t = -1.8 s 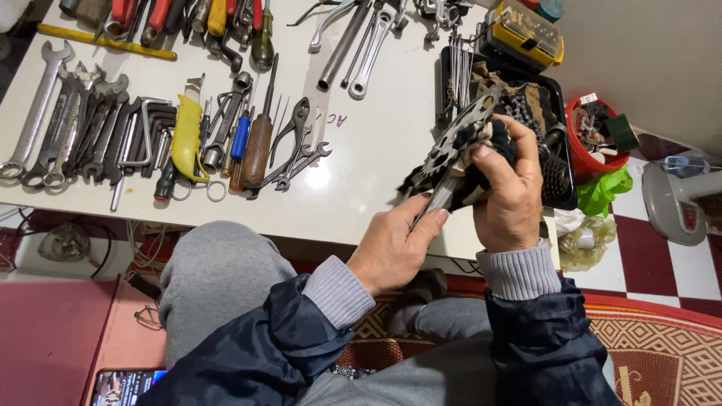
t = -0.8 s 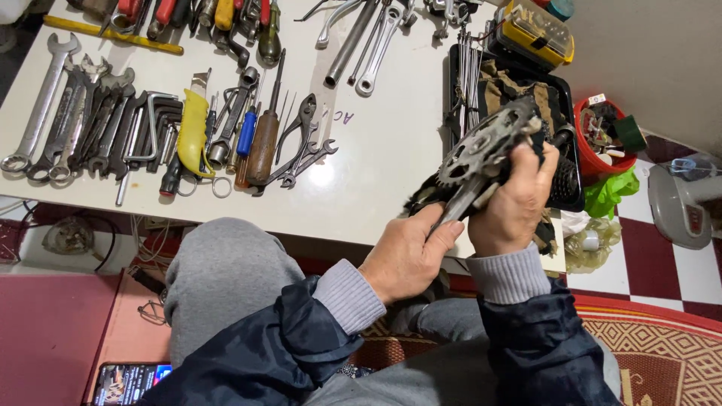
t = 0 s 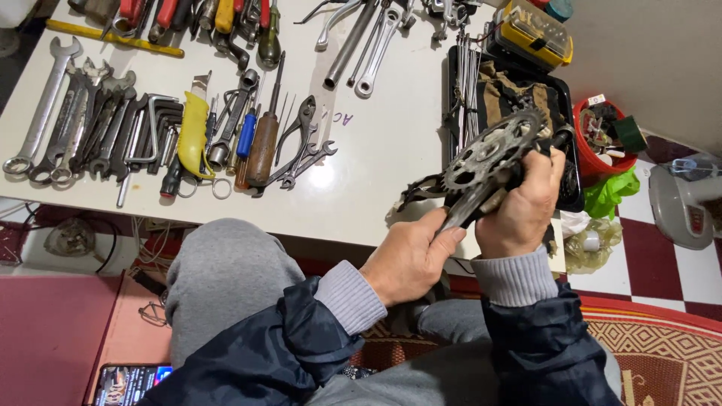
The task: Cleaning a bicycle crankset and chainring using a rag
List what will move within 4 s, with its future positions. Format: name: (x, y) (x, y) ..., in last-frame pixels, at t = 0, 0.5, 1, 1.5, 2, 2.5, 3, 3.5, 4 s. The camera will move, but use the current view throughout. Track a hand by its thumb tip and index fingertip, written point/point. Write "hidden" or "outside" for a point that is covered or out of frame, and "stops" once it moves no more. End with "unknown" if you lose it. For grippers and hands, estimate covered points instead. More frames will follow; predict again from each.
silver bicycle crank with chainring: (490, 165) (490, 162) (485, 156) (500, 161) (502, 163) (497, 158) (496, 157) (507, 164) (508, 146)
black and cream striped rag: (505, 183) (510, 175) (516, 164) (528, 167) (511, 193) (536, 160) (532, 158) (511, 200) (544, 169)
left hand: (463, 229)/(446, 243) (463, 227)/(449, 242) (461, 219)/(449, 236) (467, 223)/(455, 233) (467, 226)/(452, 237) (468, 225)/(451, 236) (466, 225)/(452, 236) (470, 231)/(453, 239) (462, 229)/(465, 222)
right hand: (529, 152)/(530, 155) (515, 150)/(514, 158) (497, 160)/(513, 163) (515, 163)/(530, 154) (527, 151)/(537, 148) (507, 154)/(528, 147) (514, 159)/(533, 148) (525, 142)/(517, 137) (498, 174)/(549, 127)

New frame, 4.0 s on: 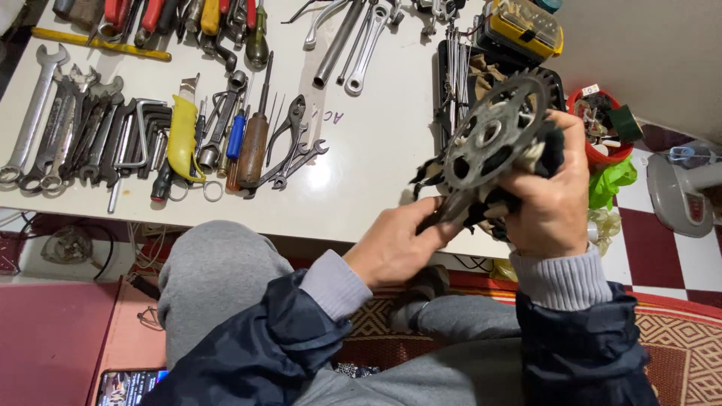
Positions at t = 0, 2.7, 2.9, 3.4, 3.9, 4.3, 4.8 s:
silver bicycle crank with chainring: (492, 141) hidden (430, 170) (422, 192) (417, 196) (410, 193) (419, 200)
black and cream striped rag: (528, 164) hidden (448, 134) (458, 113) (458, 139) (455, 128) (478, 114)
left hand: (450, 226)/(454, 219) (452, 223)/(431, 173) (428, 207)/(414, 144) (420, 229)/(412, 163) (423, 233)/(417, 168) (416, 234)/(412, 170) (412, 226)/(416, 166)
right hand: (483, 170)/(532, 121) (447, 160)/(438, 149) (443, 189)/(444, 169) (444, 123)/(460, 107) (446, 142)/(489, 129) (444, 128)/(463, 103) (467, 107)/(501, 88)

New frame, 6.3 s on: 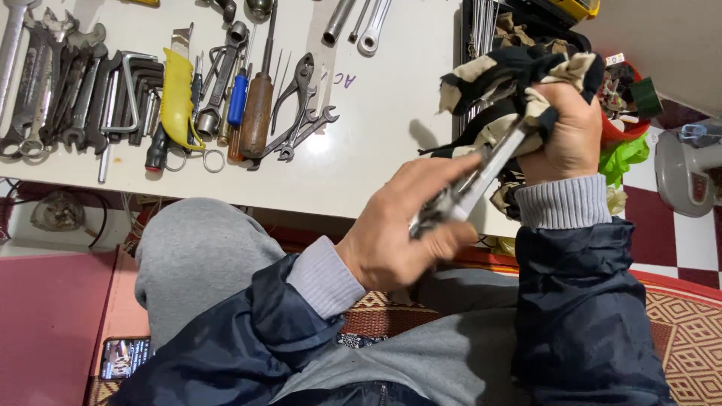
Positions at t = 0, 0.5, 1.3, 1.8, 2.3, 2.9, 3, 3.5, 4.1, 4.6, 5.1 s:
silver bicycle crank with chainring: (465, 189) (450, 180) (448, 157) (458, 158) (454, 155) (429, 155) (446, 162) (448, 162) (442, 160) (443, 159) (445, 151)
black and cream striped rag: (521, 88) (533, 82) (534, 105) (551, 102) (529, 122) (471, 117) (515, 108) (525, 115) (510, 130) (502, 111) (545, 99)
left hand: (463, 229)/(470, 157) (389, 158)/(437, 135) (374, 117)/(433, 123) (397, 123)/(441, 129) (388, 119)/(437, 121) (385, 117)/(434, 116) (388, 120)/(437, 119) (389, 122)/(434, 127) (389, 119)/(432, 120) (378, 120)/(425, 121) (375, 116)/(424, 125)
right hand: (535, 89)/(555, 89) (543, 82)/(568, 66) (525, 96)/(567, 60) (544, 95)/(585, 51) (504, 119)/(584, 60) (457, 138)/(493, 94) (495, 107)/(530, 74) (534, 83)/(576, 79) (503, 111)/(553, 88) (483, 121)/(503, 86) (535, 90)/(557, 65)

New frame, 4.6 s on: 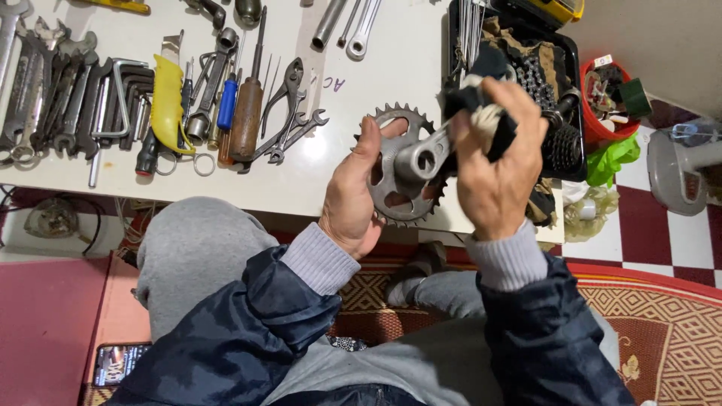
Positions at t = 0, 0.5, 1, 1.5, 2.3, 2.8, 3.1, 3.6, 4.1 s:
silver bicycle crank with chainring: (426, 158) (428, 150) (430, 170) (432, 179) (434, 191) (445, 201) (408, 178) (428, 196) (447, 178)
black and cream striped rag: (483, 111) (526, 99) (482, 156) (468, 165) (556, 165) (571, 137) (544, 182) (554, 132) (586, 133)
left hand: (360, 120)/(409, 121) (358, 117)/(409, 125) (375, 120)/(426, 139) (387, 127)/(427, 148) (383, 128)/(430, 151) (383, 157)/(430, 157) (366, 103)/(407, 143) (360, 154)/(415, 159) (348, 167)/(356, 164)
right hand: (464, 121)/(484, 87) (515, 90)/(535, 66) (475, 168)/(467, 119) (466, 170)/(463, 137) (554, 156)/(548, 131) (573, 108)/(580, 96) (534, 164)/(537, 152) (555, 97)/(565, 90) (571, 108)/(610, 93)

